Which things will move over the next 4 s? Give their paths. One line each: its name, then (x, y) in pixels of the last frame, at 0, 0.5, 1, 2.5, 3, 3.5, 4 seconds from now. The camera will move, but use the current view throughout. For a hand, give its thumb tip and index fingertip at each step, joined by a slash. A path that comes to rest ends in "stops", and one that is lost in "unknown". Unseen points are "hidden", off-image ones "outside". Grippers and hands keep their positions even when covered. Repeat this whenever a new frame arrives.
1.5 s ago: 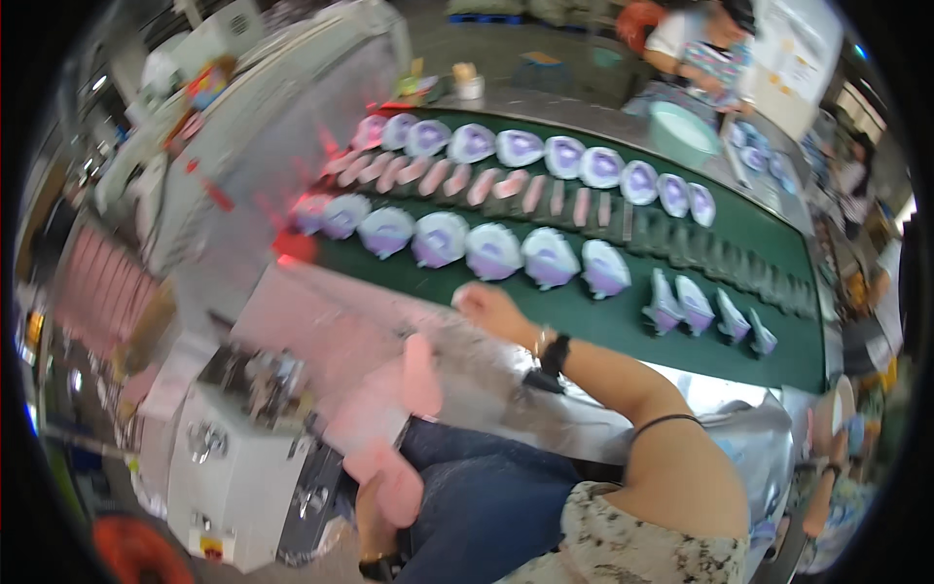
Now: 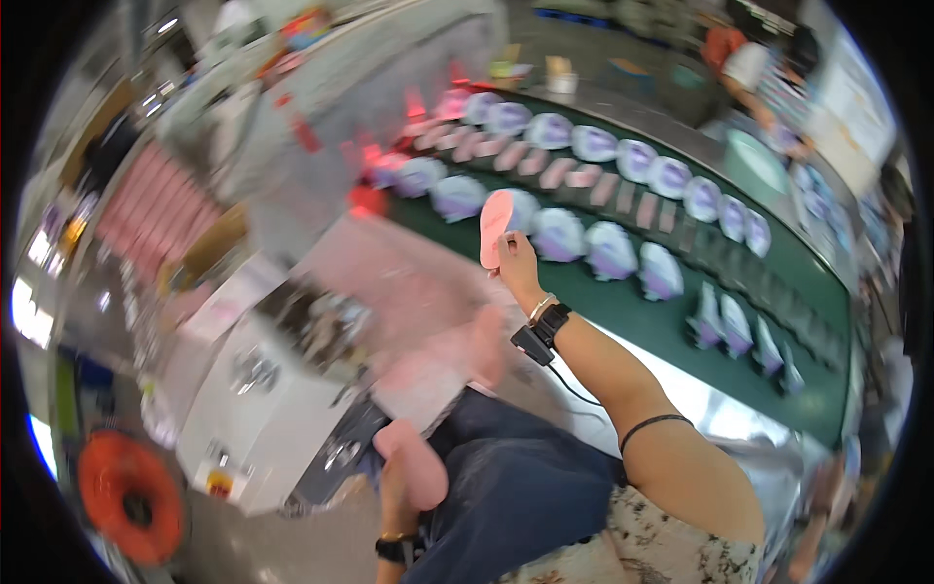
pink insole: (496, 226) (718, 247) (708, 243) stops
pink insole: hidden hidden (409, 432) (591, 219) (727, 257) (604, 185) (604, 185)
pink insole: hidden hidden hidden hidden hidden (430, 428) (401, 307)
left hand: (408, 463)/(410, 454) (413, 438)/(422, 432) (407, 420)/(415, 409) (421, 469)/(424, 461) (413, 447)/(422, 438) (408, 439)/(419, 430) (384, 458)/(422, 446)
right hand: (500, 237)/(500, 243) (717, 267)/(718, 260) (428, 419)/(437, 411) (598, 232)/(601, 236) (711, 271)/(717, 264) (435, 414)/(440, 407) (409, 311)/(411, 298)

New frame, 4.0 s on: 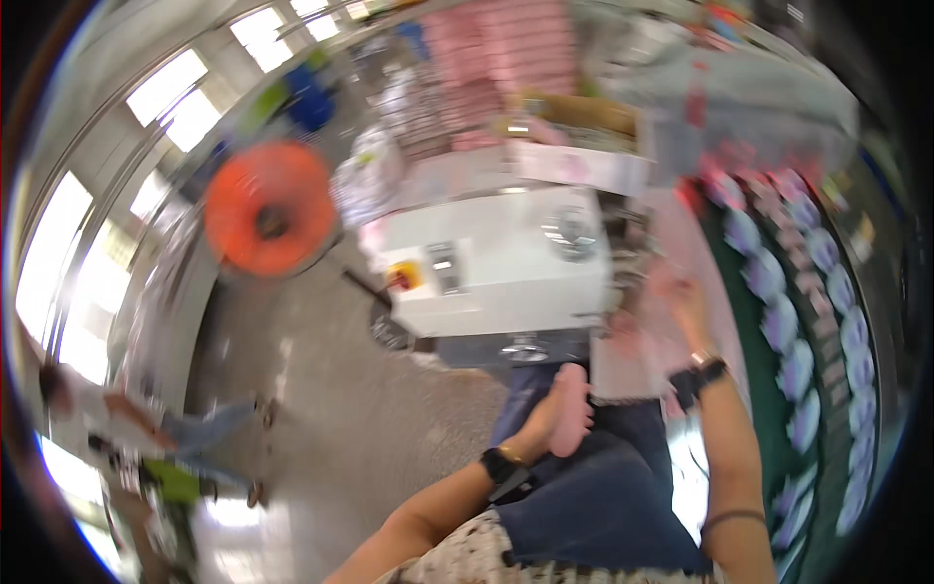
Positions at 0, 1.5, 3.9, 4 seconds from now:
pink insole: (660, 280) (838, 372) (850, 321) (850, 321)
pink insole: (569, 410) (554, 321) (826, 395) (827, 398)
left hand: (562, 376)/(590, 391) (572, 280)/(589, 297) (585, 331)/(588, 325) (588, 326)/(591, 319)
right hand: (669, 289)/(675, 282) (827, 389)/(827, 392) (820, 393)/(822, 393) (821, 394)/(824, 393)

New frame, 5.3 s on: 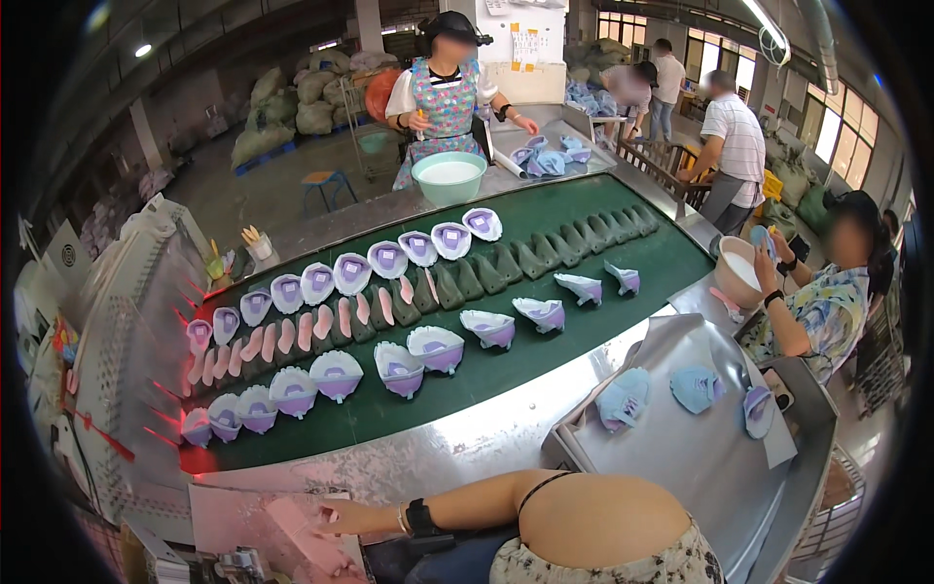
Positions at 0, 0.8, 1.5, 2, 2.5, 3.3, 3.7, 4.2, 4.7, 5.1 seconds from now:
stack of pink insoles: (306, 531) (328, 583) outside outside (396, 551) (410, 564) (380, 562) (364, 583) outside outside
left hand: (320, 570)/(327, 549) outside outside outside (159, 577)/(157, 572) (150, 580)/(146, 573) outside outside outside outside
right hand: (318, 531)/(315, 518) (328, 583)/(329, 579) outside (381, 577)/(370, 567) (391, 543)/(389, 546) (405, 556)/(405, 561) (373, 550)/(373, 554) (360, 578)/(361, 564) outside outside

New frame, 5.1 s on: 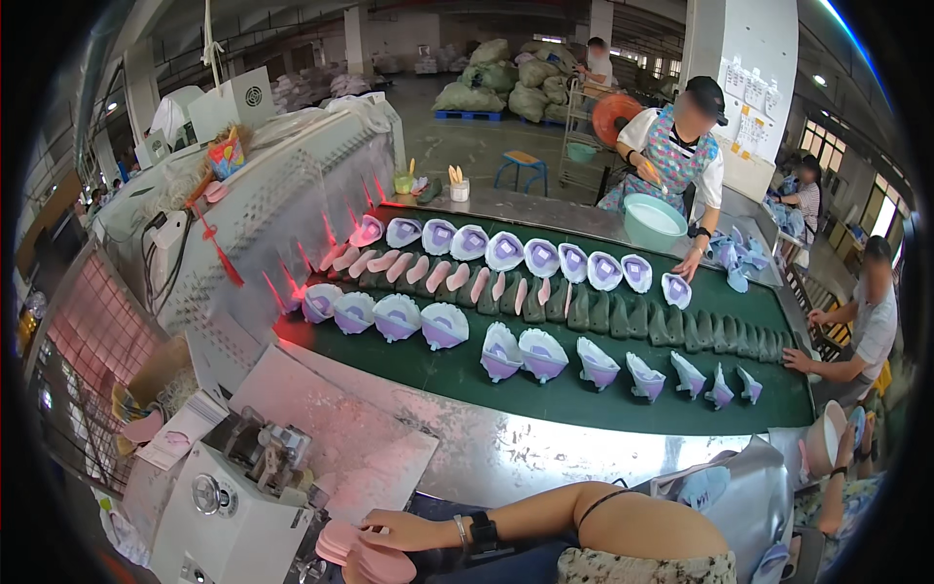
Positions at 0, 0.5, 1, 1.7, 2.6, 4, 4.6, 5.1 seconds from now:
stack of pink insoles: (365, 555) (378, 553) (388, 581) (380, 583) (397, 572) outside (413, 574) (418, 574)
pink insole: hidden (370, 506) (318, 459) (321, 383) (575, 299) stops
pink insole: hidden hidden hidden hidden hidden (316, 389) (609, 314) (593, 312)
left hand: (352, 549)/(365, 541) (363, 551)/(376, 542) (382, 581)/(383, 562) outside/(380, 575) (386, 565)/(401, 558) outside (398, 572)/(410, 559) (407, 571)/(412, 562)
right hand: (366, 536)/(362, 524) (379, 511)/(372, 499) (326, 450)/(323, 432) (315, 407)/(322, 401) (483, 376)/(483, 370) (319, 412)/(323, 410) (601, 331)/(603, 326) (433, 535)/(439, 529)

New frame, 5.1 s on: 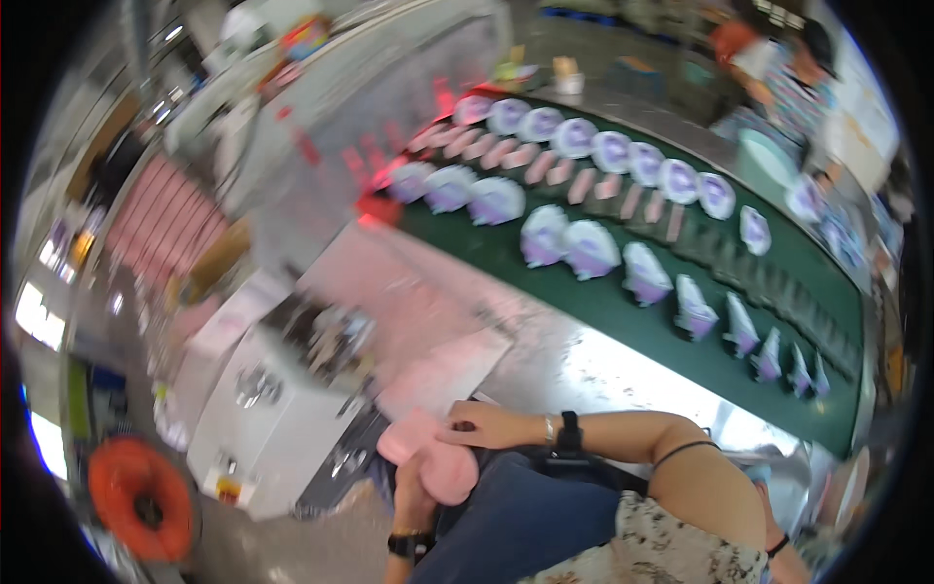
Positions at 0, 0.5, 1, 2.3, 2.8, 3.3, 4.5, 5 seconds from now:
stack of pink insoles: (430, 460) (421, 482) (414, 491) (415, 473) (426, 491) (408, 504) (435, 484) (416, 503)
pink insole: (430, 441) (371, 350) (360, 324) (682, 224) stops
pink insole: hidden hidden hidden hidden (373, 352) (368, 316) (703, 243) (703, 243)
pink insole: hidden hidden hidden hidden hidden hidden (435, 466) (389, 346)
left hand: (420, 455)/(429, 447) (412, 480)/(427, 464) (405, 488)/(409, 473) (414, 460)/(419, 448) (417, 487)/(432, 470) (400, 516)/(407, 495) (433, 480)/(435, 469) (410, 503)/(416, 481)
right hand: (453, 422)/(462, 417) (384, 333)/(389, 317) (374, 309)/(381, 305) (428, 452)/(432, 445) (384, 328)/(385, 301) (370, 327)/(373, 323) (454, 457)/(461, 444) (396, 337)/(400, 322)

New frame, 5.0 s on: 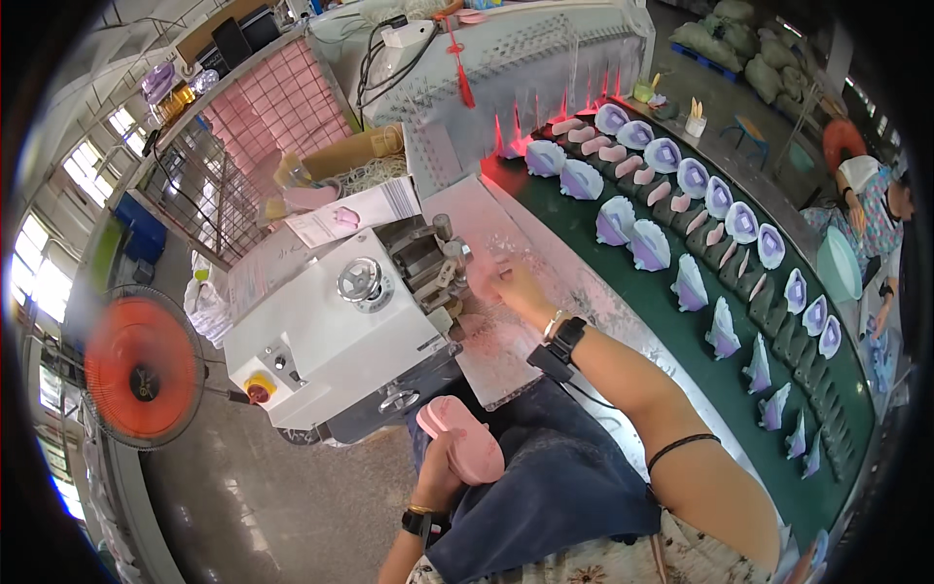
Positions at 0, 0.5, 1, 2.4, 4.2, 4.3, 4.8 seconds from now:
stack of pink insoles: (461, 438) (460, 440) (480, 433) (462, 449) (463, 455) stops
pink insole: (482, 283) (493, 251) (779, 295) hidden (764, 287) stops
pink insole: hidden hidden hidden (495, 284) (778, 316) stops
pink insole: hidden hidden hidden hidden (503, 321) (498, 317) (488, 291)
left hand: (458, 435)/(466, 417) (452, 436)/(458, 422) (478, 422)/(485, 412) (454, 436)/(468, 426) (454, 436)/(471, 431) (454, 438)/(472, 431) (450, 448)/(465, 437)
right hand: (492, 276)/(499, 265) (482, 245)/(490, 251) (739, 308)/(743, 307) (506, 273)/(513, 250) (513, 316)/(513, 316) (506, 309)/(507, 309) (498, 277)/(505, 263)

